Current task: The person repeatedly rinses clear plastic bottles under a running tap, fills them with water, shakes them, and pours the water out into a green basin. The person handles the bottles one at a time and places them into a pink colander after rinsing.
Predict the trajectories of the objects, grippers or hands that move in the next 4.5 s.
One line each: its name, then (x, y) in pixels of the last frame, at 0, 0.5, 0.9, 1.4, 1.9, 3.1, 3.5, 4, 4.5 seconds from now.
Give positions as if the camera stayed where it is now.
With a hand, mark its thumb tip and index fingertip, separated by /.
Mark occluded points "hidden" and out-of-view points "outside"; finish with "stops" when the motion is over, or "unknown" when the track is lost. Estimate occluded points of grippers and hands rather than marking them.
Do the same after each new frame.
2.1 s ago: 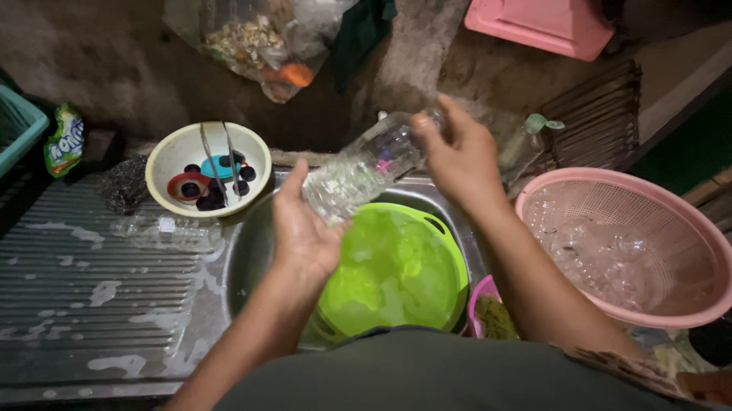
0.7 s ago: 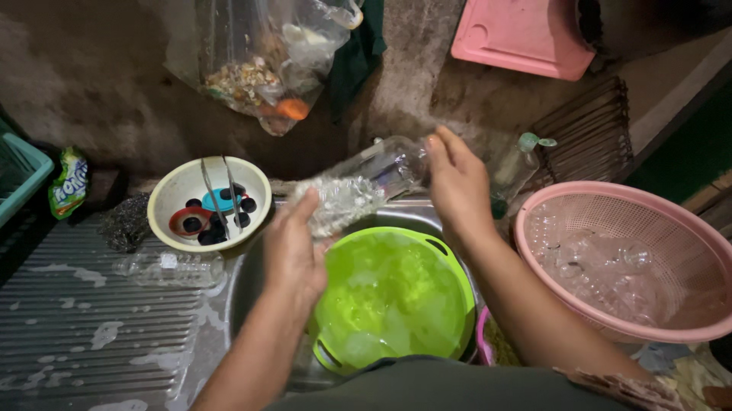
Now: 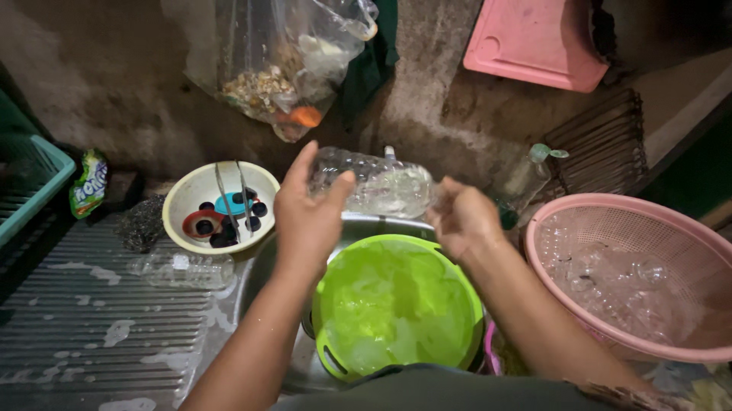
clear plastic bottle with small label: (372, 185) (359, 208) (366, 185) (360, 183) (353, 200) (355, 202) (358, 200) stops
left hand: (349, 176)/(313, 143) (314, 217)/(340, 219) (335, 180)/(326, 174) (348, 170)/(313, 147) (300, 221)/(333, 225) (302, 203)/(333, 205) (304, 192)/(314, 195) (367, 192)/(344, 148) (316, 207)/(342, 206)
right hand: (446, 181)/(435, 179) (397, 160)/(402, 125) (433, 180)/(429, 175) (420, 201)/(404, 198) (400, 165)/(407, 134) (411, 152)/(410, 131) (417, 159)/(417, 146) (398, 214)/(381, 212) (399, 146)/(399, 121)

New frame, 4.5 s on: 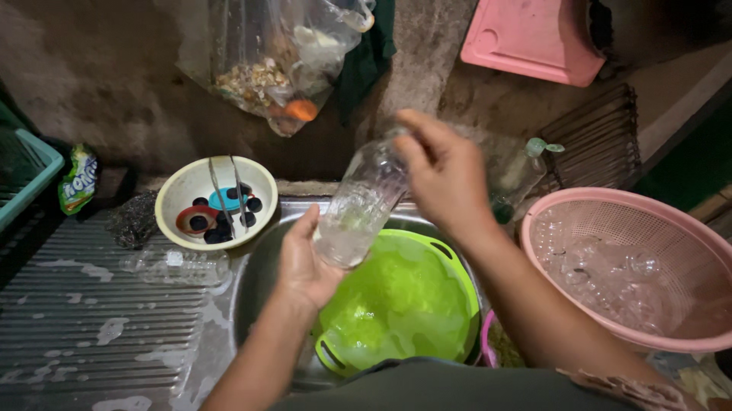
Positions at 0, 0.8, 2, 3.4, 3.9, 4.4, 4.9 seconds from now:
clear plastic bottle with small label: (364, 201) (365, 199) (352, 197) (355, 198) (358, 199) (353, 218) (346, 190)
left hand: (316, 204)/(343, 202) (366, 192)/(350, 153) (318, 177)/(297, 167) (326, 180)/(306, 168) (339, 181)/(314, 155) (315, 223)/(347, 225) (337, 170)/(305, 142)
right hand: (403, 141)/(403, 116) (400, 212)/(383, 205) (420, 181)/(412, 174) (414, 177)/(403, 172) (425, 189)/(410, 183) (375, 166)/(363, 134) (401, 205)/(389, 197)

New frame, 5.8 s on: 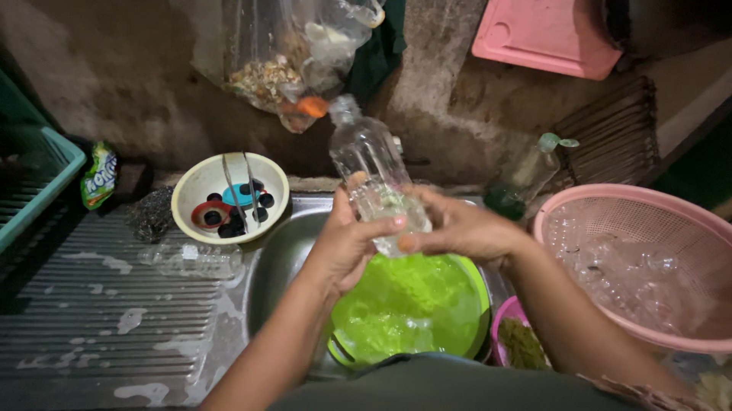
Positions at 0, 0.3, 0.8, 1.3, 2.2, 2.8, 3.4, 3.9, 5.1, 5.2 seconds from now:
clear plastic bottle with small label: (377, 180) (377, 194) (387, 193) (396, 183) (417, 161) (416, 173) (415, 153) (397, 169) (376, 150) (381, 148)
left hand: (398, 226)/(372, 176) (295, 137)/(320, 144) (341, 216)/(363, 207) (394, 138)/(387, 94) (336, 189)/(357, 193) (433, 180)/(407, 116) (326, 186)/(352, 187) (373, 138)/(346, 105) (316, 127)/(301, 108) (355, 115)/(329, 80)
right hand: (401, 238)/(393, 190) (413, 254)/(394, 196) (407, 200)/(427, 131) (413, 209)/(382, 213) (453, 138)/(476, 108) (420, 209)/(388, 212) (443, 134)/(472, 94) (452, 175)/(425, 172) (450, 161)/(451, 144) (447, 166)/(423, 159)

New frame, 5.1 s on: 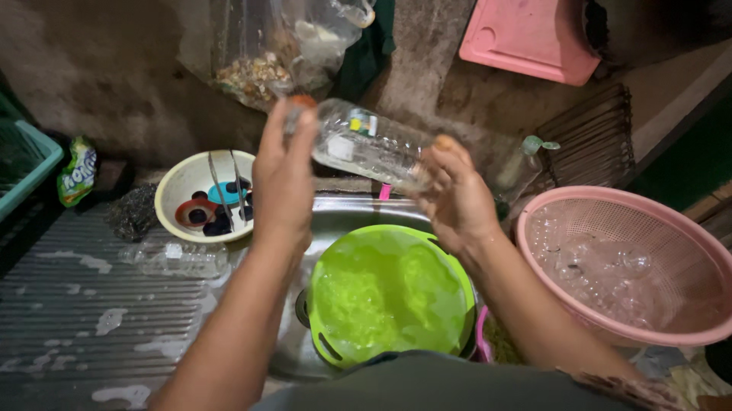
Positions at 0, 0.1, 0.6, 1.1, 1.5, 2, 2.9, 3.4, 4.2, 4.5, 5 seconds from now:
clear plastic bottle with small label: (366, 144) (370, 142) (398, 178) (386, 141) (375, 156) (397, 192) (390, 182) (422, 190) (439, 154) (459, 201) (456, 180)
left hand: (307, 118)/(292, 101) (345, 107)/(320, 73) (389, 163)/(384, 110) (301, 162)/(333, 162) (292, 131)/(309, 130) (401, 155)/(397, 115) (353, 124)/(356, 110) (397, 145)/(380, 124) (411, 115)/(408, 96) (511, 151)/(505, 131) (413, 217)/(426, 219)
right hand: (437, 156)/(439, 140) (434, 161)/(412, 155) (418, 181)/(392, 187) (418, 126)/(451, 67) (457, 118)/(439, 123) (407, 195)/(384, 194) (448, 176)/(418, 178) (469, 180)/(447, 173) (490, 143)/(457, 152) (443, 184)/(413, 187) (508, 138)/(502, 106)

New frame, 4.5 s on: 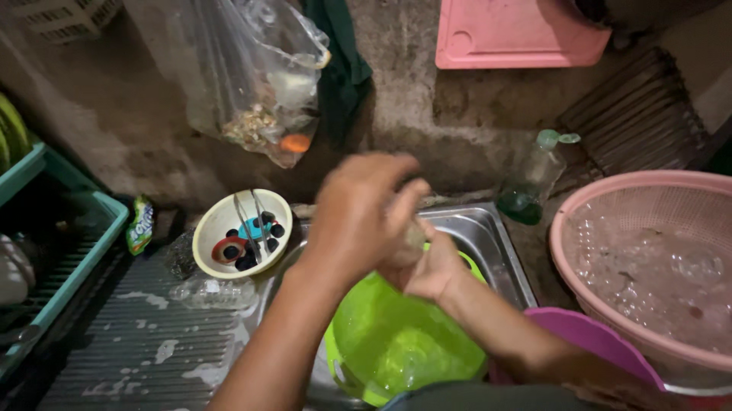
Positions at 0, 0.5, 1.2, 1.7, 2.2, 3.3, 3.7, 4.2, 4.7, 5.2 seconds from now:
clear plastic bottle with small label: (407, 234) (396, 214) (412, 262) (405, 205) (398, 196) (397, 204) (403, 208) (377, 191) (373, 208) (400, 248)
left hand: (412, 187)/(405, 167) (381, 250)/(395, 251) (430, 221)/(420, 205) (355, 224)/(376, 225) (322, 188)/(338, 186) (360, 237)/(374, 227) (398, 164)/(385, 134) (306, 182)/(302, 172) (312, 215)/(328, 204) (428, 197)/(424, 175)
right hand: (414, 213)/(383, 219) (401, 176)/(401, 142) (403, 244)/(382, 250) (441, 143)/(445, 127) (457, 159)/(445, 162) (396, 172)/(408, 140) (422, 207)/(393, 212) (430, 164)/(419, 163) (405, 164)/(414, 146) (404, 221)/(364, 247)

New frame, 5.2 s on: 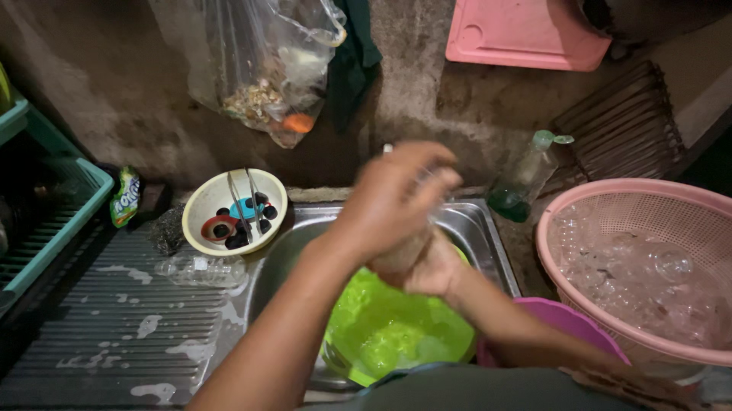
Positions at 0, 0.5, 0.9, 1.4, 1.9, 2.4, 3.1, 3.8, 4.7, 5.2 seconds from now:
clear plastic bottle with small label: (409, 228) (371, 201) (378, 176) (383, 180) (379, 179) (376, 236) (346, 246) (357, 247) (391, 248) (391, 235)
left hand: (448, 177)/(445, 156) (336, 231)/(342, 216) (303, 157)/(303, 158) (387, 148)/(340, 85) (379, 238)/(336, 181) (350, 277)/(351, 215) (362, 249)/(338, 250) (364, 230)/(365, 255) (401, 257)/(393, 253) (403, 221)/(398, 223)
right hand: (410, 205)/(370, 228) (381, 180)/(398, 143) (441, 148)/(410, 172) (422, 184)/(380, 204) (424, 190)/(405, 205) (433, 200)/(425, 202) (416, 206)/(406, 211) (401, 191)/(402, 177) (407, 174)/(412, 167) (408, 173)/(413, 166)

